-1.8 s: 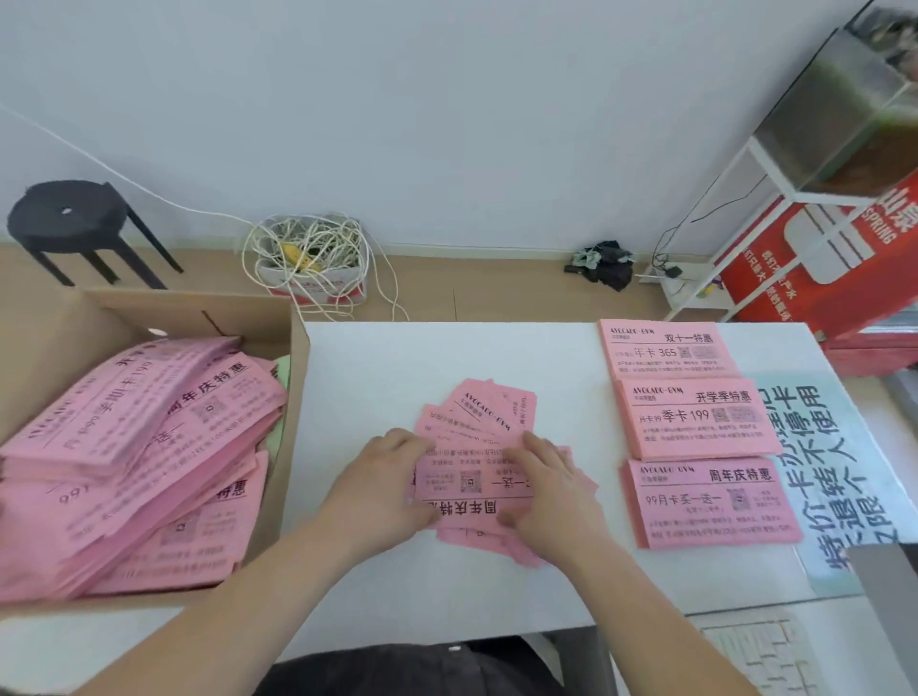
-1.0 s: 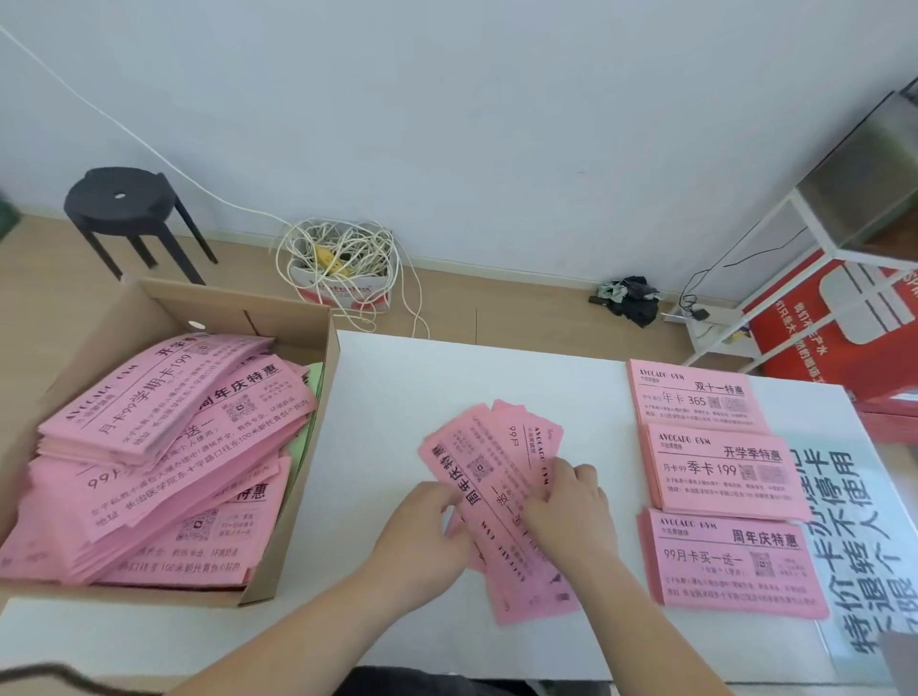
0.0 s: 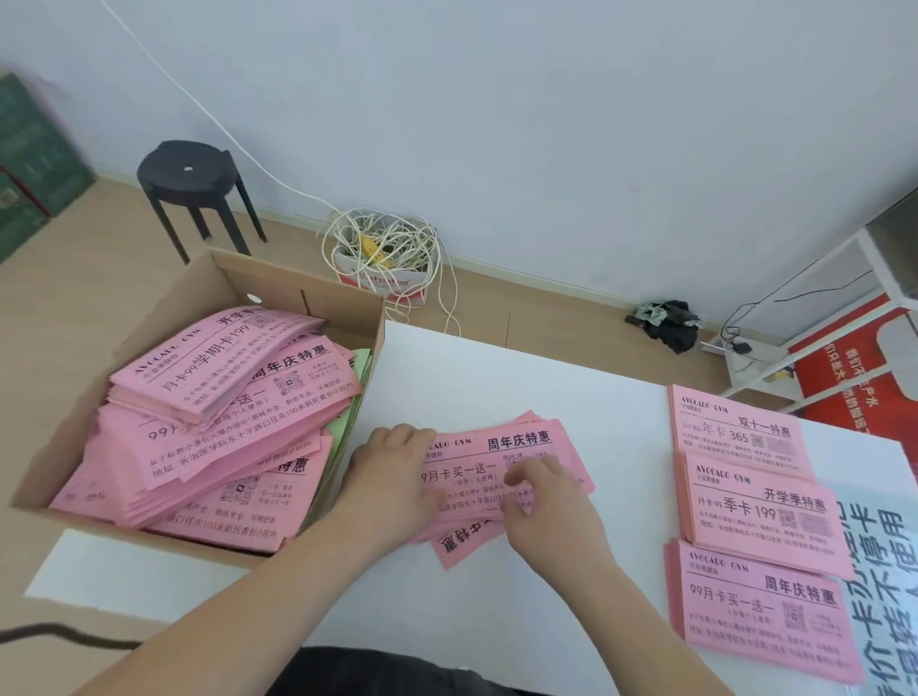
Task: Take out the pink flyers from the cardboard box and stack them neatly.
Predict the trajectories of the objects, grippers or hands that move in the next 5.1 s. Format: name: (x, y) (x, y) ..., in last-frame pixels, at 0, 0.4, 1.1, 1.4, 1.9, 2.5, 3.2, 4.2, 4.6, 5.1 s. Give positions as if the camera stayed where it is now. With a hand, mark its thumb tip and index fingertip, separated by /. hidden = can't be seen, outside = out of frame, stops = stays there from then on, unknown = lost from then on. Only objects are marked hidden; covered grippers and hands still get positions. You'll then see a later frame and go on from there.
bunch of pink anniversary flyers: (495, 466) (503, 462) (503, 464) (502, 465) (505, 462) (494, 468) (504, 472) (499, 486) (489, 486) (519, 484)
left hand: (437, 484)/(434, 436) (441, 494)/(463, 443) (431, 535)/(474, 517) (387, 520)/(413, 497) (444, 492)/(447, 474) (422, 482)/(445, 486) (467, 489)/(476, 494) (436, 495)/(453, 477) (427, 492)/(444, 472) (458, 469)/(481, 457)
right hand: (511, 498)/(507, 485) (481, 475)/(490, 478) (457, 470)/(479, 503) (493, 477)/(503, 501) (483, 492)/(502, 497) (487, 473)/(499, 497) (501, 469)/(510, 495) (574, 506)/(571, 487) (564, 530)/(557, 492) (604, 524)/(598, 507)

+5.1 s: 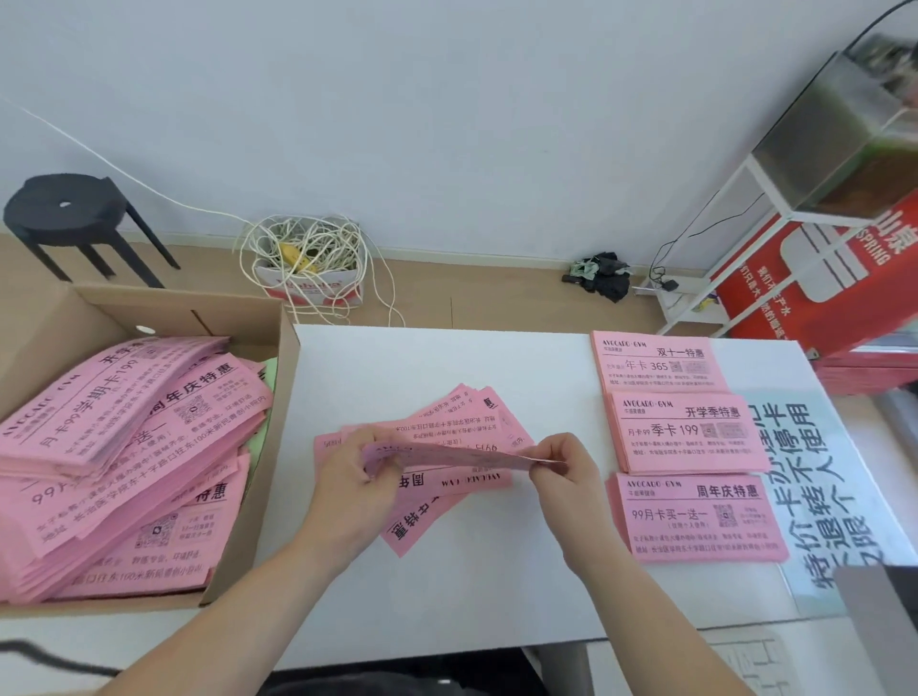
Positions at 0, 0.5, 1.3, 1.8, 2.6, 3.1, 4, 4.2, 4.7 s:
bunch of pink anniversary flyers: (459, 458) (518, 468) (686, 520) (683, 521) (705, 519) stops
bunch of pink anniversary flyers: (423, 445) (423, 445) (423, 445) (423, 445) (423, 445) (441, 458) (474, 461) (477, 453) (449, 467)
left hand: (391, 456)/(410, 439) (440, 455)/(463, 442) (656, 519)/(621, 504) (670, 560)/(654, 517) (576, 506)/(586, 499) (390, 493)/(389, 423) (419, 485)/(444, 485) (413, 444)/(417, 420) (389, 461)/(380, 468)
right hand: (541, 476)/(530, 462) (596, 477)/(575, 461) (777, 514)/(794, 489) (760, 512)/(761, 485) (661, 482)/(656, 444) (444, 505)/(486, 440) (468, 470)/(508, 402) (452, 515)/(498, 433) (450, 504)/(439, 423)

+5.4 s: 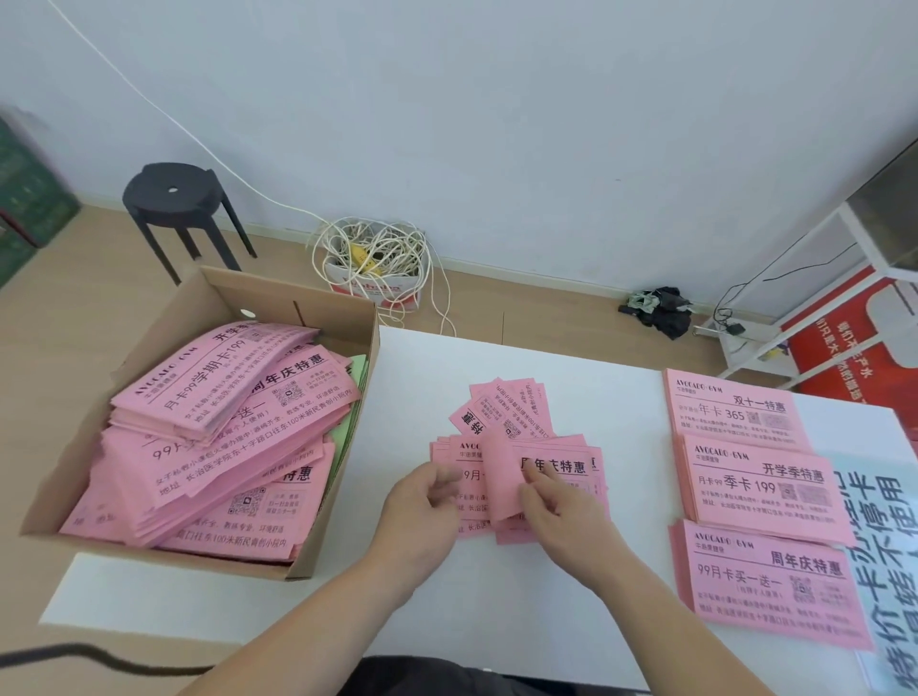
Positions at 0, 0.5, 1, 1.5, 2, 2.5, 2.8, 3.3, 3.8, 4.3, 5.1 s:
left hand: (445, 503)/(466, 475) (467, 514)/(482, 472) (431, 528)/(458, 502) (447, 493)/(461, 467) (497, 531)/(506, 507) (436, 520)/(457, 485) (470, 526)/(486, 494) (445, 532)/(481, 504) (453, 441)/(491, 461) (446, 469)/(466, 460) (436, 499)/(450, 476)
right hand: (521, 490)/(511, 516) (482, 494)/(488, 468) (510, 468)/(516, 505) (496, 483)/(502, 512) (503, 480)/(502, 508) (497, 478)/(498, 508) (505, 468)/(502, 500) (531, 463)/(520, 492) (520, 459)/(500, 485) (575, 493)/(599, 447) (572, 509)/(558, 471)

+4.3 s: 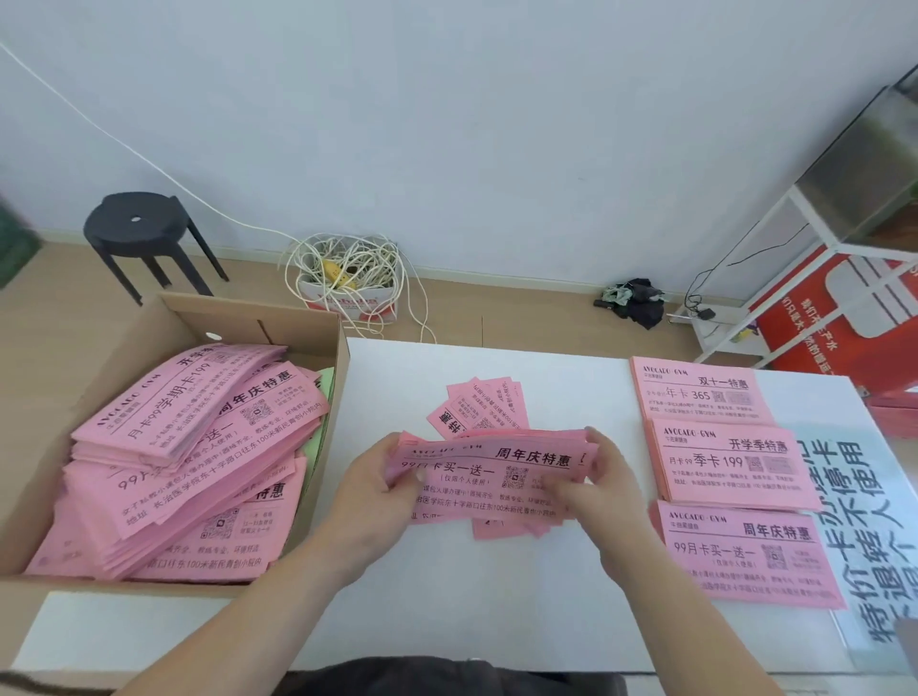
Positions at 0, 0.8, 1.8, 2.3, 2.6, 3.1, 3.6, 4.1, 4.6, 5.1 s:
bunch of pink anniversary flyers: (492, 476) (475, 485) (534, 453) (699, 556) (752, 552) (741, 553) (744, 551) (752, 553) stops
small bunch of pink flyers: (485, 410) (485, 410) (485, 410) (485, 410) (485, 410) (485, 410) (485, 410) (516, 464) (506, 443) (520, 454)
left hand: (418, 472)/(436, 460) (411, 503)/(423, 479) (458, 446)/(476, 427) (618, 521)/(639, 519) (688, 537)/(701, 525) (713, 587)/(715, 558) (703, 578)/(710, 569) (509, 464)/(514, 435) (454, 517)/(451, 489) (487, 528)/(461, 453)
right hand: (548, 484)/(569, 436) (547, 500)/(530, 464) (617, 455)/(612, 432) (796, 575)/(790, 539) (821, 554)/(838, 513) (809, 551)/(823, 530) (803, 554)/(835, 529) (577, 481)/(570, 454) (511, 486)/(518, 485) (512, 492)/(515, 446)

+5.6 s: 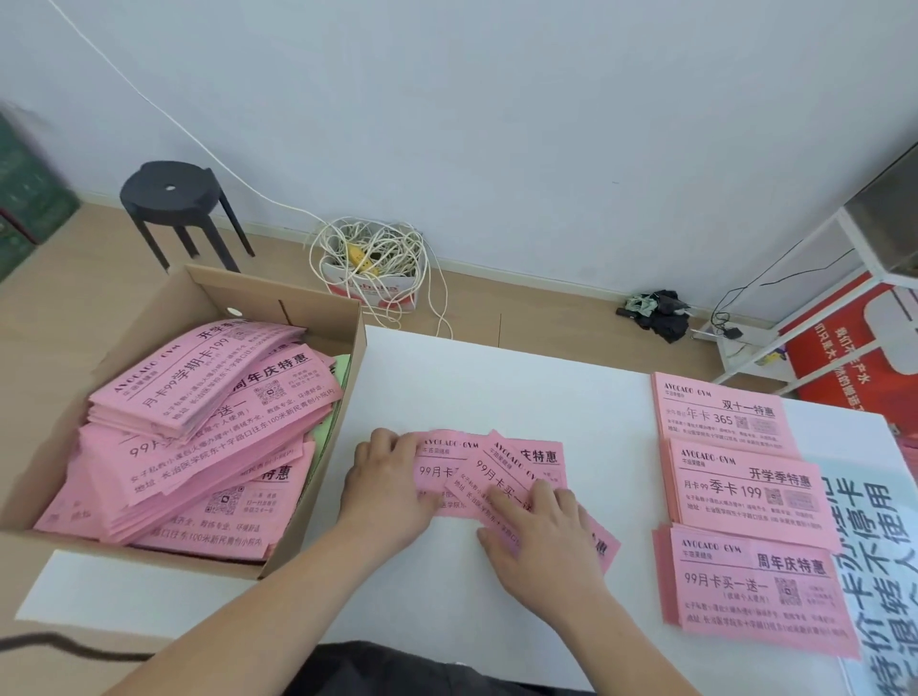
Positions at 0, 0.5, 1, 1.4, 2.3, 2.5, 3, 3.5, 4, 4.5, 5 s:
small bunch of pink flyers: (499, 481) (499, 481) (504, 494) (516, 503) (522, 474) (518, 471) (548, 480) (717, 561) (780, 587) (776, 584) (770, 587)
left hand: (441, 489)/(422, 446) (440, 477)/(420, 502) (420, 471)/(425, 477) (417, 479)/(443, 475) (449, 455)/(461, 448) (450, 461)/(453, 456) (467, 458)/(488, 446) (617, 538)/(627, 540) (695, 584)/(684, 594) (705, 580)/(699, 547) (711, 611)/(705, 576)
right hand: (483, 529)/(490, 496) (485, 514)/(494, 478) (480, 523)/(496, 471) (475, 525)/(448, 468) (576, 500)/(575, 476) (586, 495)/(581, 479) (613, 497)/(601, 490) (803, 575)/(786, 565) (831, 607)/(870, 571) (811, 608)/(835, 568) (810, 604)/(825, 568)

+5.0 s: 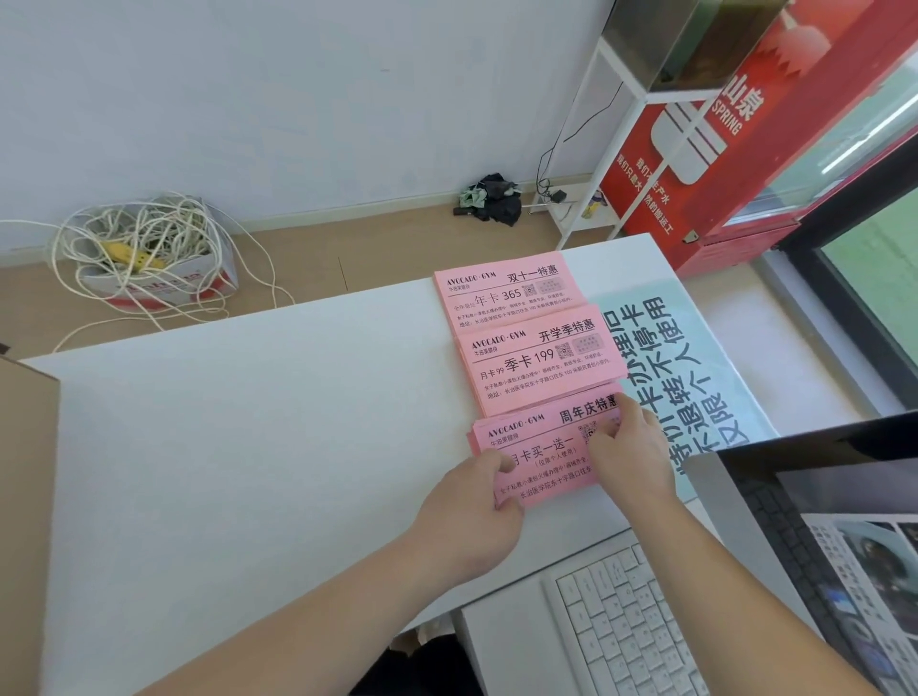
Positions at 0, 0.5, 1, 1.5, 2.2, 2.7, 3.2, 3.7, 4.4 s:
bunch of pink back-to-school flyers: outside outside outside outside outside outside outside outside (212, 409)
left hand: (514, 492)/(511, 458) (365, 463)/(378, 458) outside outside outside outside outside outside outside
right hand: (607, 435)/(616, 396) (422, 397)/(411, 380) outside outside outside outside outside outside (239, 411)/(216, 383)

